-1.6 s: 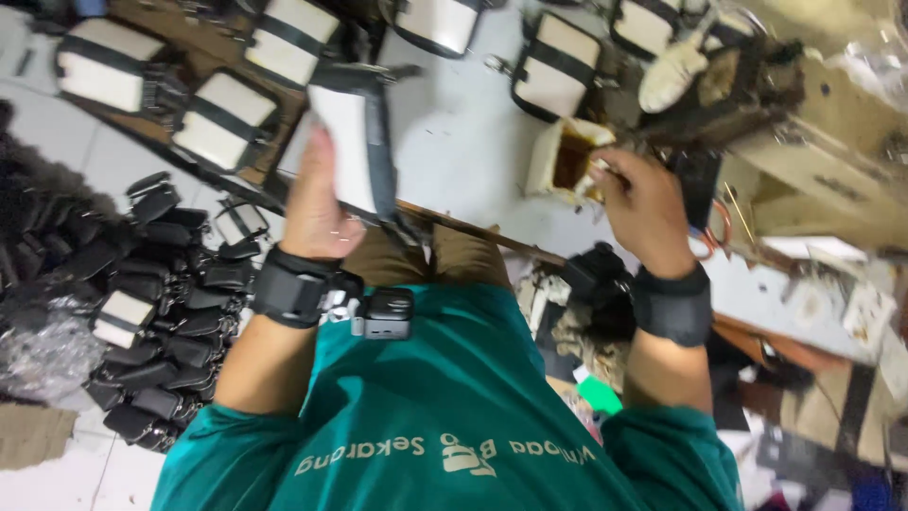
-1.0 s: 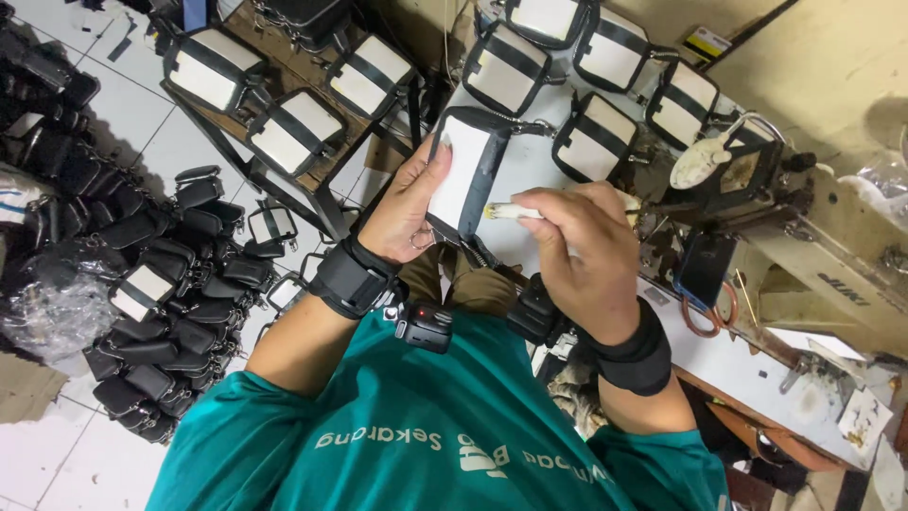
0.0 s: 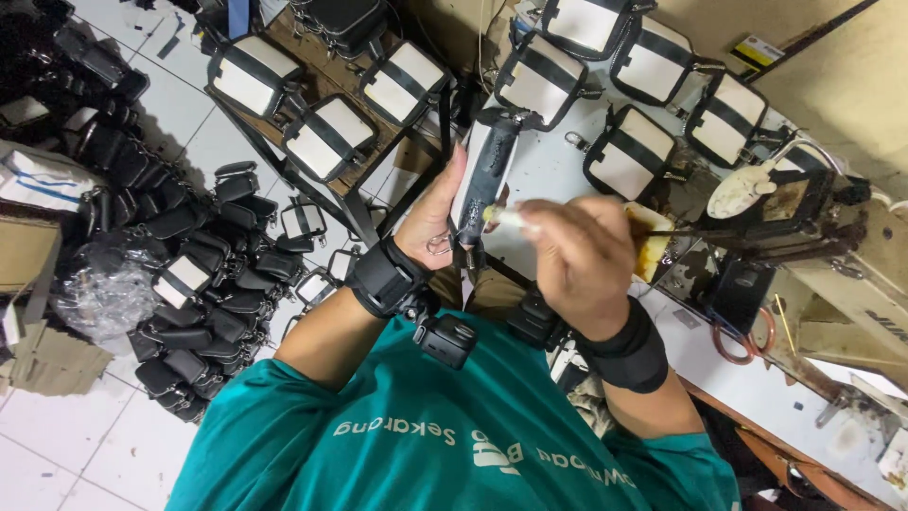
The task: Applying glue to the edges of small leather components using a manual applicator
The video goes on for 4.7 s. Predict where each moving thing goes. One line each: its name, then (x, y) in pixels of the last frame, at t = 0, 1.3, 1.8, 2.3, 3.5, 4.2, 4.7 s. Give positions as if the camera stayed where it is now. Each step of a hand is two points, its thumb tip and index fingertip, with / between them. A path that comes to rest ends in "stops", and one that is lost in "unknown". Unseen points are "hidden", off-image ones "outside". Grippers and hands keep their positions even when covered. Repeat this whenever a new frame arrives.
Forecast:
white leather pouch piece with black zipper trim: (487, 173) (487, 173) (492, 178) (487, 181) (458, 140) (477, 137) (502, 150)
small white glue applicator: (506, 217) (495, 225) (490, 232) (514, 235) (638, 237) (770, 239) (676, 198)
left hand: (460, 164)/(506, 178) (468, 152)/(488, 124) (470, 154)/(489, 127) (467, 161)/(496, 139) (415, 148)/(415, 144) (437, 152)/(430, 140) (456, 172)/(450, 164)
right hand: (536, 217)/(523, 215) (519, 228)/(500, 227) (506, 232)/(489, 234) (541, 237)/(527, 234) (640, 235)/(644, 228) (796, 237)/(801, 227) (704, 201)/(707, 186)

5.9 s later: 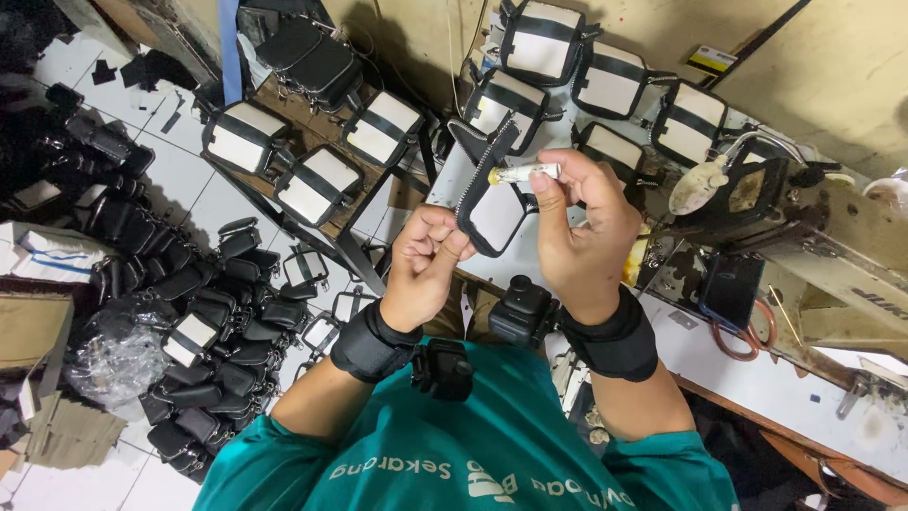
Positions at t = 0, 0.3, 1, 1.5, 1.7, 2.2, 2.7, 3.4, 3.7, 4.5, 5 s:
white leather pouch piece with black zipper trim: (495, 206) (492, 208) (491, 224) (492, 233) (495, 235) (491, 229) (479, 228) (479, 217) (484, 219) (509, 232) (507, 231)
small white glue applicator: (525, 173) (512, 186) (490, 210) (481, 222) (479, 223) (506, 209) (641, 236) (617, 248) (623, 254) (527, 206) (511, 221)
left hand: (459, 231)/(457, 228) (459, 229)/(458, 226) (462, 225)/(462, 224) (463, 224)/(462, 223) (464, 226)/(464, 226) (453, 224)/(455, 224) (443, 224)/(443, 218) (441, 200)/(442, 198) (457, 195)/(454, 189) (488, 205)/(489, 206) (487, 205)/(490, 203)
right hand: (540, 169)/(545, 153) (528, 185)/(534, 171) (497, 207)/(503, 195) (491, 217)/(490, 220) (491, 218)/(487, 224) (522, 210)/(512, 214) (657, 241)/(653, 230) (625, 246)/(623, 240) (628, 251)/(628, 243) (539, 207)/(532, 197) (519, 216)/(516, 203)

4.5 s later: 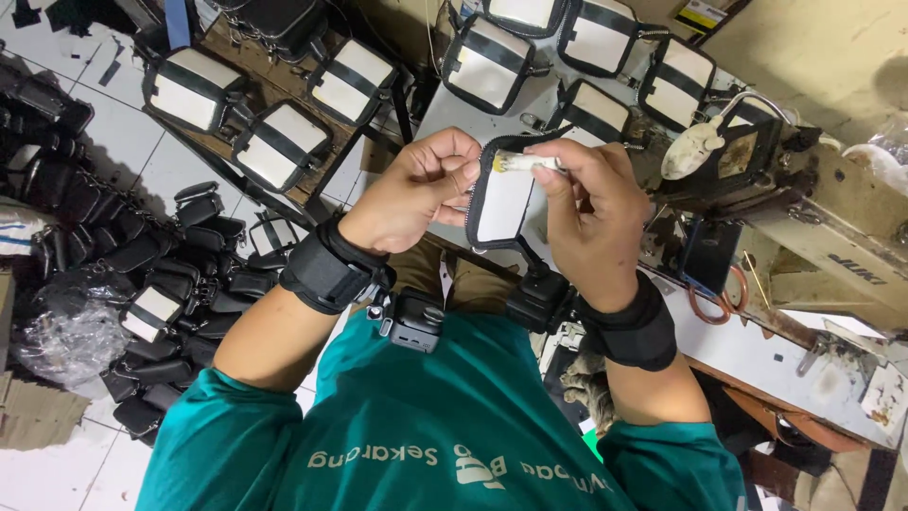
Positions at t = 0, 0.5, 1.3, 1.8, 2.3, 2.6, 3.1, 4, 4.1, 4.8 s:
white leather pouch piece with black zipper trim: (504, 194) (502, 193) (502, 181) (498, 186) (494, 190) (489, 189) (487, 187) (494, 205) (490, 208) (484, 209)
small white glue applicator: (528, 163) (511, 180) (490, 227) (477, 239) (485, 244) (496, 249) (508, 245) (513, 221) (514, 218) (518, 235)
left hand: (482, 165)/(483, 166) (482, 164)/(484, 162) (484, 154)/(475, 161) (482, 156)/(472, 163) (474, 153)/(468, 160) (463, 154)/(464, 156) (457, 154)/(459, 154) (475, 171)/(474, 179) (470, 170)/(464, 178) (461, 172)/(461, 176)
right hand: (541, 164)/(534, 153) (519, 174)/(516, 160) (514, 228)/(498, 218) (511, 236)/(487, 243) (498, 243)/(497, 257) (516, 260)/(510, 267) (526, 254)/(521, 263) (507, 257)/(484, 256) (544, 235)/(525, 227) (551, 231)/(526, 234)

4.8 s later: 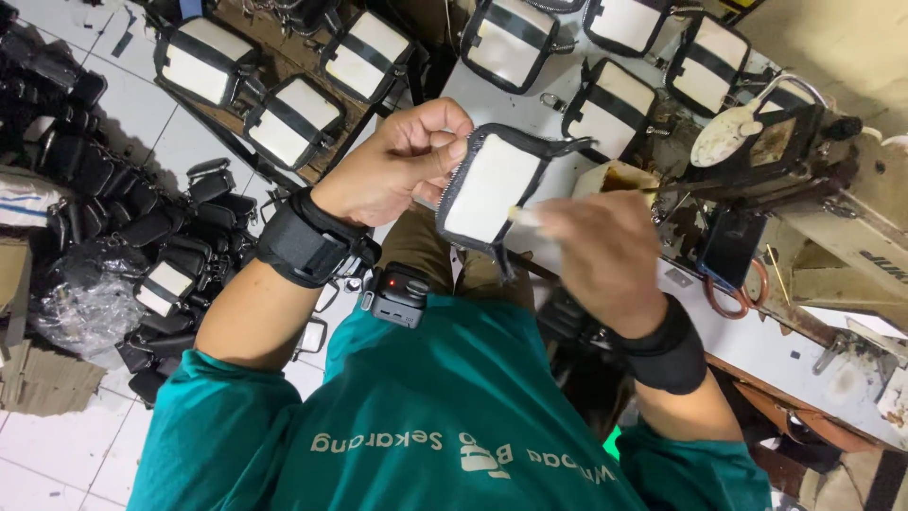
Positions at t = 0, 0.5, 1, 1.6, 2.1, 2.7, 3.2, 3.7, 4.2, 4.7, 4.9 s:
white leather pouch piece with black zipper trim: (492, 189) (486, 191) (493, 182) (476, 191) (517, 165) (550, 133) (546, 143) (497, 118) (498, 134) (531, 138) (545, 145)
small white glue applicator: (526, 217) (572, 217) (471, 232) (570, 215) (583, 187) (579, 181) (589, 190) (634, 202) (632, 210) (668, 207) (627, 179)
left hand: (469, 149)/(470, 152) (453, 132)/(470, 135) (472, 138)/(474, 144) (443, 131)/(462, 133) (441, 92)/(479, 115) (483, 161)/(486, 157) (486, 141)/(492, 134) (427, 126)/(435, 118) (430, 129)/(438, 122) (473, 157)/(464, 156) (493, 152)/(502, 138)
right hand: (561, 213)/(535, 216) (602, 213)/(594, 206) (472, 237)/(475, 246) (590, 206)/(583, 198) (611, 180)/(602, 171) (602, 187)/(593, 175) (621, 188)/(610, 176) (637, 203)/(639, 194) (642, 206)/(644, 197) (691, 203)/(687, 190) (644, 179)/(647, 168)

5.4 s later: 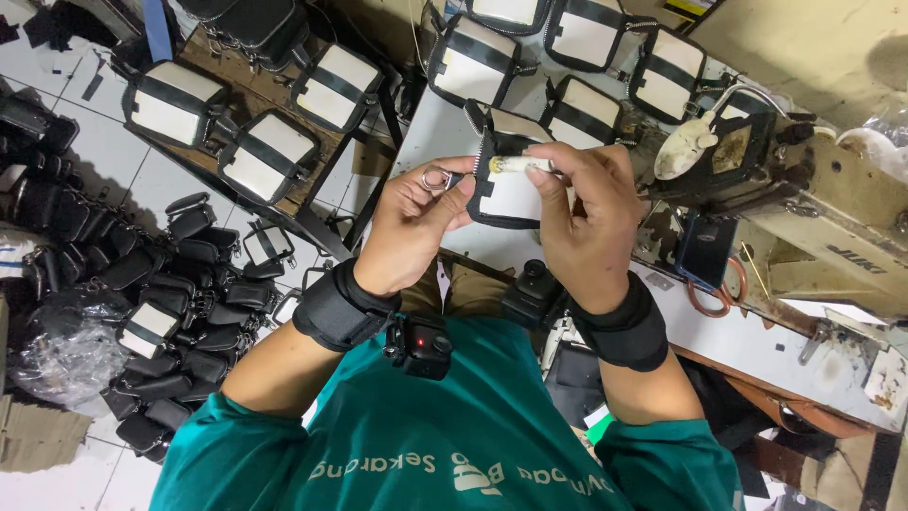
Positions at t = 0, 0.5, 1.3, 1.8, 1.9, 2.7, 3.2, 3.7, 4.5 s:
white leather pouch piece with black zipper trim: (511, 170) (508, 175) (510, 175) (509, 182) (508, 182) (512, 191) (510, 189) (502, 184) (495, 123)
small white glue applicator: (521, 165) (514, 169) (491, 196) (486, 209) (484, 212) (488, 220) (498, 200) (497, 212) (534, 184)
left hand: (469, 179)/(478, 167) (469, 181)/(480, 167) (465, 174)/(477, 162) (466, 173)/(479, 167) (464, 173)/(479, 167) (468, 173)/(486, 169) (467, 184)/(484, 171) (456, 173)/(472, 165) (455, 174)/(459, 158)
right hand: (539, 165)/(536, 149) (524, 163)/(522, 149) (500, 198)/(495, 188) (497, 206)/(488, 199) (496, 212)/(487, 206) (521, 210)/(490, 205) (527, 207)/(505, 205) (527, 214)/(502, 215) (558, 188)/(557, 176)

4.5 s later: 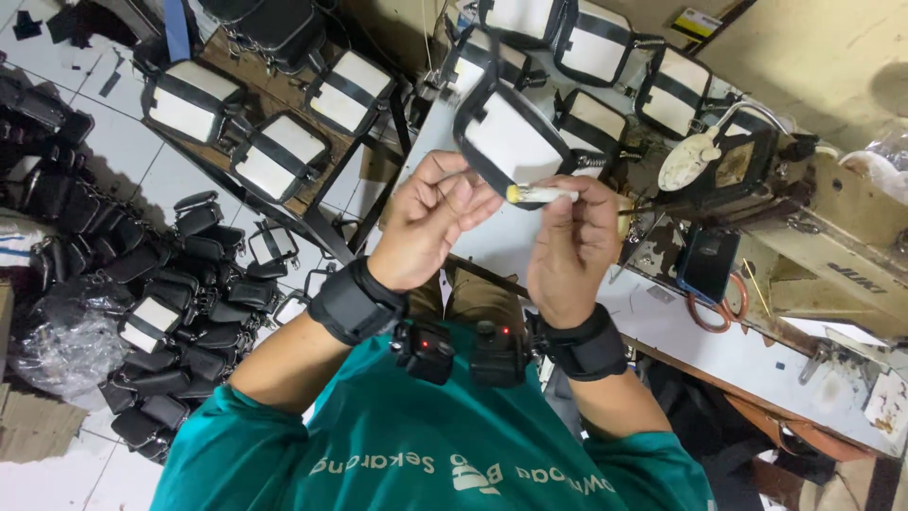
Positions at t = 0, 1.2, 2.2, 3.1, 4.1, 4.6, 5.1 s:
white leather pouch piece with black zipper trim: (508, 135) (478, 178) (500, 194) (514, 208) stops
small white glue applicator: (543, 194) (613, 223) (700, 220) (547, 176) (523, 200) (508, 230) (497, 246)
left hand: (467, 181)/(471, 166) (444, 175)/(440, 173) (473, 183)/(468, 185) (487, 194)/(494, 196) (486, 191)/(490, 195) stops
right hand: (566, 199)/(565, 188) (626, 222)/(618, 221) (718, 216)/(723, 203) (566, 176)/(565, 161) (535, 196)/(535, 183) (523, 230)/(518, 220) (510, 249)/(504, 239)

